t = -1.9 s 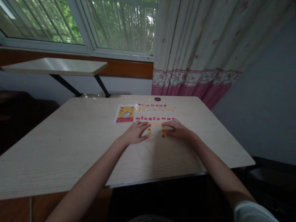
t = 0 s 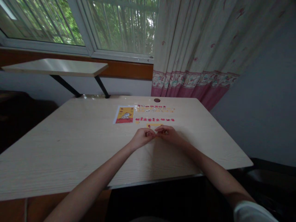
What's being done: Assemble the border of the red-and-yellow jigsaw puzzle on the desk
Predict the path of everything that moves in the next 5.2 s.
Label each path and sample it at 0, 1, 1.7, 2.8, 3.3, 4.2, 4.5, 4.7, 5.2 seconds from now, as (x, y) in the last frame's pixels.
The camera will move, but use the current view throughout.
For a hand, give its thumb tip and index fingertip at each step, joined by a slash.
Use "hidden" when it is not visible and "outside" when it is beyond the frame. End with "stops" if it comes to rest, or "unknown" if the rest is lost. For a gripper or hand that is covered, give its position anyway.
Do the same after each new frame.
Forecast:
yellow puzzle edge piece: (156, 133) (161, 129) (164, 138) (164, 140) stops
yellow puzzle edge piece: (137, 123) (137, 123) (137, 123) (137, 123) (137, 123) (139, 124) (148, 125) (153, 129) (157, 128)
left hand: (154, 136)/(155, 137) (149, 129)/(150, 130) (143, 130)/(143, 132) (142, 129)/(144, 127) (134, 122)/(134, 122) (140, 126)/(140, 126) (147, 125)/(148, 123) (152, 131)/(153, 124) (149, 128)/(151, 125)
right hand: (157, 135)/(156, 132) (162, 128)/(162, 131) (167, 139)/(165, 137) (166, 142)/(164, 140) (168, 136)/(166, 136) (164, 127)/(163, 128) (157, 129)/(157, 130) (155, 130)/(155, 132) (158, 126)/(158, 129)

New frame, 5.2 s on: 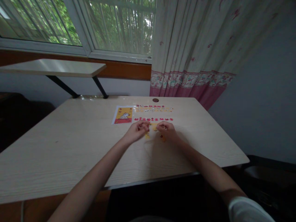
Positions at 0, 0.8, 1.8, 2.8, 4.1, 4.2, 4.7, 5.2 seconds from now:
yellow puzzle edge piece: (156, 128) (149, 139) (148, 140) stops
left hand: (147, 128)/(150, 124) (145, 136)/(146, 128) (145, 136)/(147, 128) (148, 140)/(149, 127) (147, 140)/(149, 126) (147, 140)/(149, 126) (146, 135)/(148, 126) (144, 131)/(147, 128)
right hand: (156, 126)/(157, 129) (150, 138)/(151, 138) (148, 142)/(148, 141) (163, 139)/(160, 125) (163, 139)/(159, 126) (163, 139)/(159, 125) (160, 125)/(158, 122) (153, 120)/(152, 118)

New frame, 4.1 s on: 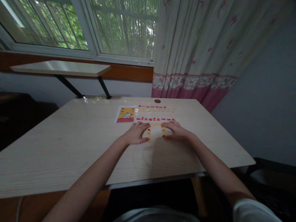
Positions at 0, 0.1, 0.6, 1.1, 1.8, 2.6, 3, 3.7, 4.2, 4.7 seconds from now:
red puzzle edge piece: (154, 119) (154, 119) (154, 119) (154, 120) (156, 128) (155, 129) (156, 129) (149, 143) stops
left hand: (148, 139)/(151, 126) (148, 140)/(151, 126) (148, 134)/(150, 126) (146, 131)/(149, 127) (152, 131)/(153, 128) (151, 132)/(151, 131) (155, 131)/(152, 133) (146, 137)/(148, 127) (146, 140)/(147, 127) (147, 143)/(148, 127)
right hand: (165, 139)/(161, 126) (164, 139)/(161, 126) (161, 125)/(160, 123) (155, 121)/(154, 118) (158, 129)/(159, 129) (158, 131)/(158, 130) (158, 130)/(157, 130) (153, 142)/(153, 143) (152, 145)/(151, 144) (156, 140)/(155, 139)

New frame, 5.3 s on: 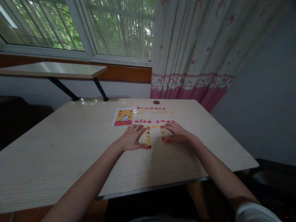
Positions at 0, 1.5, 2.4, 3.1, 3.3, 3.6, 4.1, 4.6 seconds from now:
red puzzle edge piece: (141, 121) (140, 121) (163, 133) (161, 131) (159, 129) (161, 129) (167, 137) (167, 144)
left hand: (147, 146)/(147, 129) (142, 132)/(142, 130) (153, 136)/(155, 137) (157, 132)/(158, 134) (157, 130)/(156, 131) (156, 130)/(156, 129) (152, 137)/(156, 137) (158, 148)/(164, 147)
right hand: (165, 142)/(162, 126) (141, 122)/(141, 120) (164, 135)/(161, 134) (163, 132)/(162, 126) (162, 133)/(162, 127) (163, 132)/(163, 128) (169, 140)/(169, 137) (169, 147)/(168, 142)

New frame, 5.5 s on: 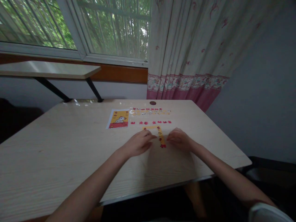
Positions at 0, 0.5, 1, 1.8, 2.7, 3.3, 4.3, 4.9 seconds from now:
left hand: (149, 143)/(156, 139) (142, 141)/(143, 129) (144, 147)/(144, 129) (145, 146)/(145, 128) (145, 147)/(145, 129) (145, 144)/(144, 126) (133, 129)/(133, 125) (134, 129)/(134, 124)
right hand: (169, 142)/(167, 141) (163, 140)/(158, 128) (164, 146)/(158, 129) (164, 145)/(159, 127) (164, 145)/(159, 127) (164, 144)/(159, 127) (173, 126)/(170, 122) (172, 125)/(171, 122)

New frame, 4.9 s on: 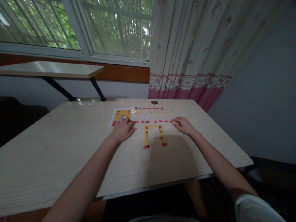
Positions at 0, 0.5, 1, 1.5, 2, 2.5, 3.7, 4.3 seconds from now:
red puzzle edge piece: (172, 121) (172, 121) (171, 122) (167, 125) (156, 130) (156, 129) (146, 150) (146, 151)
left hand: (136, 128)/(136, 123) (135, 127)/(135, 123) (136, 127)/(135, 123) (142, 129)/(143, 128) (154, 132)/(154, 133) (154, 131)/(154, 132) (140, 154)/(144, 154) (140, 153)/(147, 150)
right hand: (173, 124)/(172, 121) (172, 123)/(172, 122) (172, 123)/(171, 121) (168, 125)/(168, 125) (157, 131)/(157, 125) (158, 131)/(158, 128) (150, 153)/(148, 150) (155, 143)/(152, 140)

